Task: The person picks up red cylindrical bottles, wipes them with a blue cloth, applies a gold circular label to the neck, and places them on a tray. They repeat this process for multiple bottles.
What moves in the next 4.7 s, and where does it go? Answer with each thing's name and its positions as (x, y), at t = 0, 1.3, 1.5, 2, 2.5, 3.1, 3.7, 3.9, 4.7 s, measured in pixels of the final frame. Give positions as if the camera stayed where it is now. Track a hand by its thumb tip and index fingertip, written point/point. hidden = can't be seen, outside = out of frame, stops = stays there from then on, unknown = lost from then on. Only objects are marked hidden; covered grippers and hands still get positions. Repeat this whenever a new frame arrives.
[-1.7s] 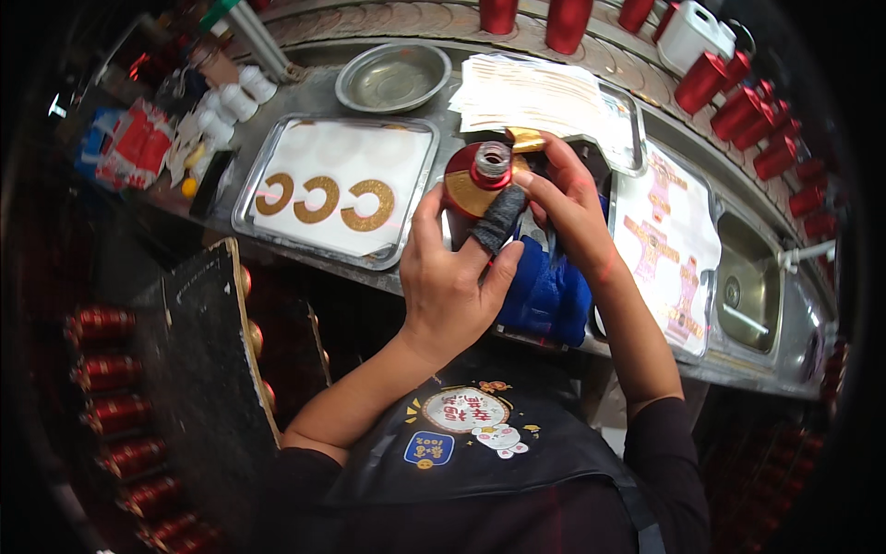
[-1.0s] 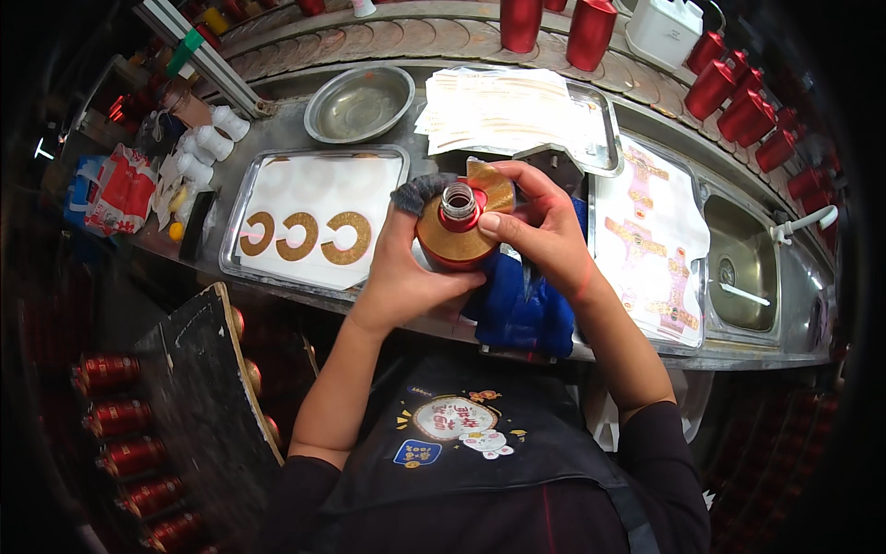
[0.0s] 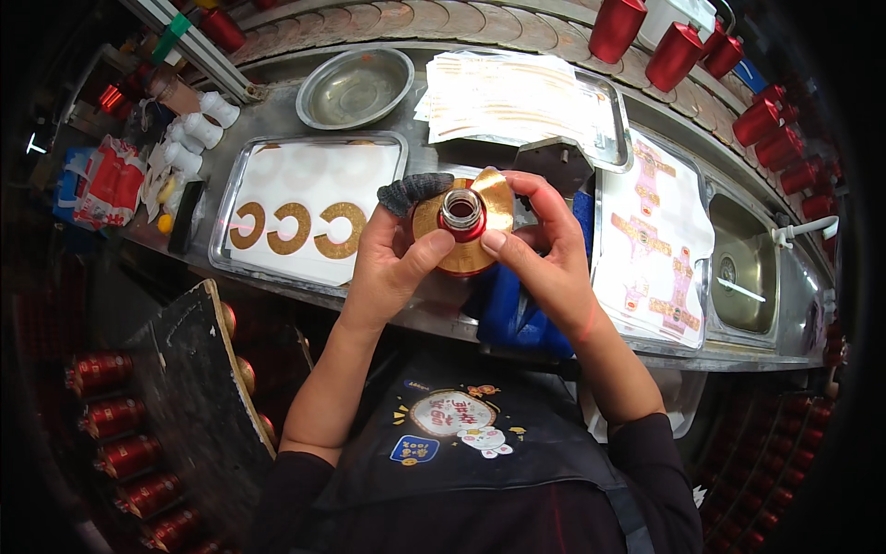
gold ring label: (462, 223) (455, 236) (457, 236) (452, 239) (451, 240) (454, 236) (455, 239) (460, 240) (467, 233)
blue scraper with black grip: hidden (529, 290) hidden hidden hidden (537, 264) (523, 190) (566, 220) (521, 305)
left hand: (453, 240)/(441, 180) (469, 260)/(446, 187) (468, 258)/(448, 192) (469, 265)/(450, 193) (466, 266)/(448, 195) (475, 261)/(449, 193) (475, 276)/(448, 193) (476, 282)/(448, 193) (471, 245)/(456, 186)
right hand: (483, 242)/(493, 180) (499, 233)/(498, 195) (491, 243)/(491, 206) (481, 225)/(485, 206) (483, 249)/(487, 212) (520, 196)/(505, 200) (514, 192)/(517, 163) (542, 204)/(542, 167) (524, 315)/(505, 304)

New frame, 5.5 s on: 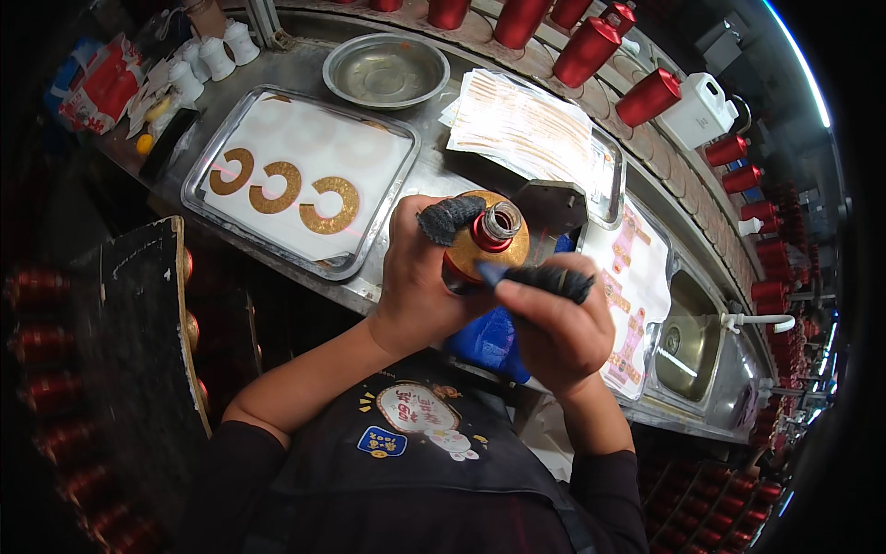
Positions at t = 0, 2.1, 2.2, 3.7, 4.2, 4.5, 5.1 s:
red bottle: (480, 247) (465, 246) (459, 247) stops
gold ring label: (487, 237) (469, 239) (463, 239) (453, 246) (454, 238) (461, 244) (464, 244)
blue scraper with black grip: (536, 280) (511, 282) (498, 289) (536, 238) (536, 210) (519, 167) (521, 158)
left hand: (501, 280)/(473, 207) (483, 289)/(457, 207) (484, 282)/(445, 207) (459, 302)/(453, 202) (464, 312)/(441, 160) (453, 299)/(449, 183) (453, 302)/(472, 197)
right hand: (500, 311)/(486, 294) (485, 311)/(479, 287) (471, 317)/(464, 293) (520, 235)/(529, 218) (513, 200)/(521, 184) (492, 166)/(494, 149) (499, 161)/(504, 149)

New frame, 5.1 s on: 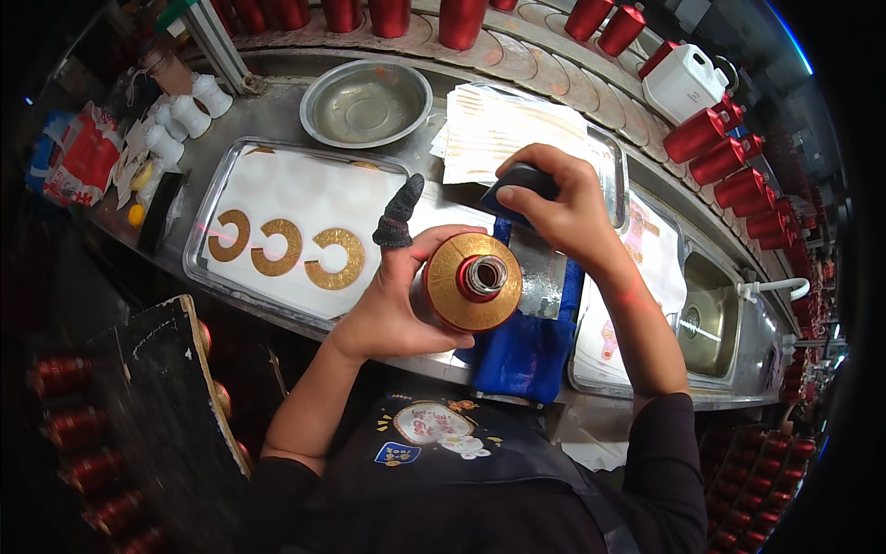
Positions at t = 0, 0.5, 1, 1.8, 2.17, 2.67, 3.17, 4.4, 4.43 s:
red bottle: (465, 284) (463, 290) (466, 287) (472, 277) (509, 274) (551, 312) stops
gold ring label: (473, 281) (466, 279) (470, 275) (476, 262) (520, 202) (576, 246) stops
blue scraper with black grip: (519, 191) (536, 308) (513, 314) (479, 358) (584, 349) (595, 337) (603, 328) (593, 371) (587, 371)
left hand: (470, 346)/(474, 237) (502, 310)/(432, 242) (483, 307)/(443, 240) (478, 294)/(448, 237) (532, 299)/(472, 204) (573, 307)/(520, 254) (439, 152)/(405, 152) (525, 372)/(520, 332) (520, 373)/(513, 339)
right hand: (497, 199)/(501, 182) (510, 328)/(504, 323) (498, 333)/(479, 321) (467, 376)/(449, 373) (583, 331)/(576, 319) (547, 355)/(554, 313) (593, 328)/(596, 295) (578, 393)/(580, 393) (571, 393)/(573, 394)

